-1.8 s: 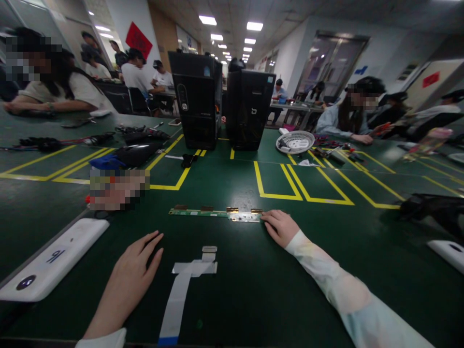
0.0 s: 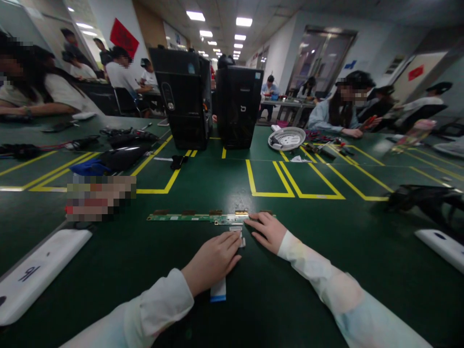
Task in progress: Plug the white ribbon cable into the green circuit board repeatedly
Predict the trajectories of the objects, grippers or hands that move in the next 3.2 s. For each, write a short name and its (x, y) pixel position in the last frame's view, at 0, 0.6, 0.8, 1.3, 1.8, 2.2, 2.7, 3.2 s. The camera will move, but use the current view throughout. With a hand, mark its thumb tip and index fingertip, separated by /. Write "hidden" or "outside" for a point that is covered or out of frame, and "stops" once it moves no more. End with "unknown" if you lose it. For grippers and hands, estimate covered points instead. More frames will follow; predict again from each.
left hand: (239, 258)/(245, 241) (242, 256)/(246, 239) (241, 255)/(246, 237) (242, 252)/(246, 235) (236, 243)/(245, 233) (218, 230)/(224, 226) (174, 264)/(180, 248) (174, 265)/(176, 245)
right hand: (254, 233)/(245, 222) (253, 235)/(245, 222) (253, 234)/(245, 222) (253, 240)/(245, 221) (252, 236)/(245, 221) (252, 235)/(245, 221) (252, 235)/(245, 221) (247, 244)/(237, 229)

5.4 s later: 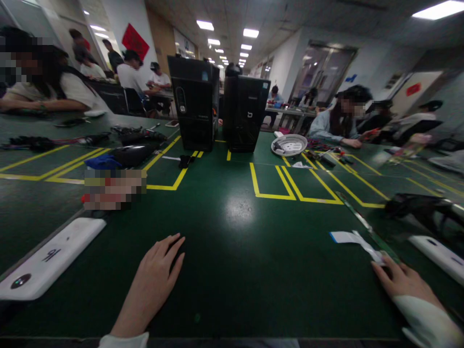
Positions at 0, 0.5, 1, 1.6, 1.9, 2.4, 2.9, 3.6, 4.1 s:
white ribbon cable: hidden (350, 222) (350, 227) (282, 222) (235, 229) (190, 270) stops
left hand: (182, 256)/(184, 238) (182, 257)/(183, 238) (182, 256)/(183, 238) (182, 256)/(183, 238) (181, 256)/(183, 239) (173, 251)/(174, 238) stops

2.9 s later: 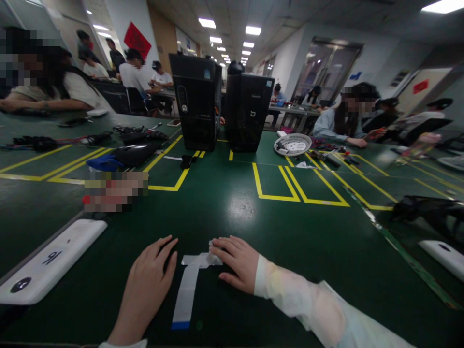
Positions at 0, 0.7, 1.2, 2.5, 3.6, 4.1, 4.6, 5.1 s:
long green circuit board: (383, 230) (384, 232) (378, 233) hidden (219, 222) (218, 223) (220, 222) (222, 223)
left hand: (176, 255)/(175, 240) (176, 255)/(174, 240) (176, 255)/(175, 240) (178, 256)/(175, 239) (178, 256)/(175, 239) (178, 256)/(176, 239) (181, 258)/(183, 240) (200, 280)/(212, 263)
right hand: (219, 281)/(209, 251) (352, 214)/(366, 215) (354, 223)/(365, 223) unknown

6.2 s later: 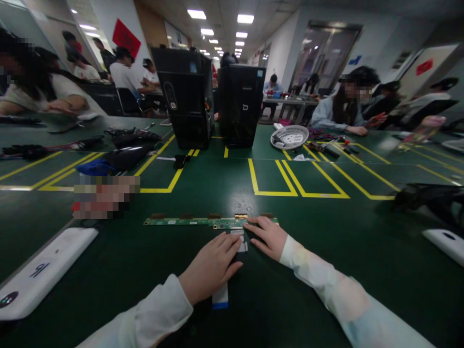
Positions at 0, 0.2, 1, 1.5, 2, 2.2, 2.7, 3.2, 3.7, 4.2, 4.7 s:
left hand: (241, 265)/(245, 243) (244, 270)/(245, 243) (245, 269)/(242, 240) (245, 268)/(244, 239) (240, 266)/(245, 240) (238, 264)/(245, 240) (247, 272)/(244, 243) (241, 268)/(244, 242) (238, 268)/(244, 240) (241, 268)/(244, 241) (233, 247)/(237, 231)

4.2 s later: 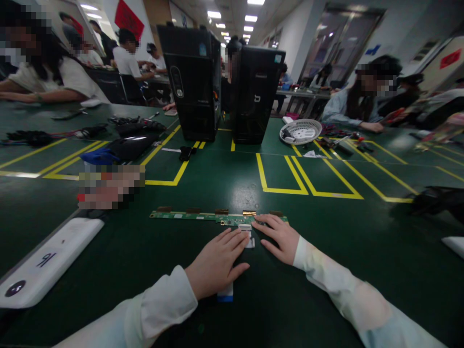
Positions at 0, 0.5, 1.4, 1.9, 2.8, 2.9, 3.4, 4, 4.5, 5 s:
long green circuit board: (218, 217) (219, 221) (217, 227) (276, 257) (407, 249) (421, 248) (420, 240) stops
white ribbon cable: (228, 254) (227, 257) (227, 251) (281, 274) (360, 233) (369, 228) (370, 227) (325, 231) (220, 260) (169, 286)
left hand: (250, 267)/(253, 239) (242, 246)/(246, 228) (165, 260)/(164, 240) (169, 258)/(168, 238) (170, 258)/(167, 237) (169, 258)/(167, 237) (169, 258)/(167, 237) (169, 258)/(166, 237) (165, 257)/(166, 237) (155, 254)/(159, 236)
right hand: (263, 241)/(252, 225) (261, 237)/(251, 225) (252, 247)/(240, 233) (308, 279)/(294, 257) unknown

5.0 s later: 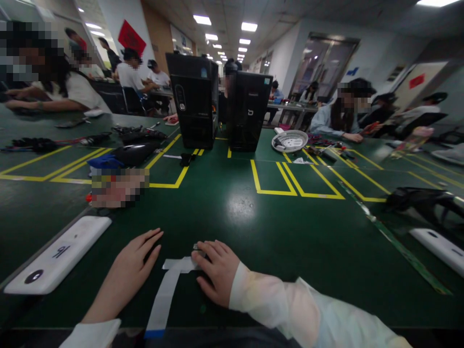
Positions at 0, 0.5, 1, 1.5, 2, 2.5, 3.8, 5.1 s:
long green circuit board: (378, 224) (378, 224) (374, 222) (371, 220) (363, 237) (321, 227) (222, 212) (221, 213)
white ribbon cable: (173, 276) (187, 258) (188, 258) stops
left hand: (160, 249)/(162, 234) (160, 248)/(163, 233) (161, 248)/(163, 233) (161, 248)/(162, 233) (161, 248)/(162, 233) (161, 249)/(161, 232) (160, 249)/(161, 233) (205, 260)/(212, 241)
right hand: (197, 284)/(191, 255) (220, 259)/(213, 232) unknown

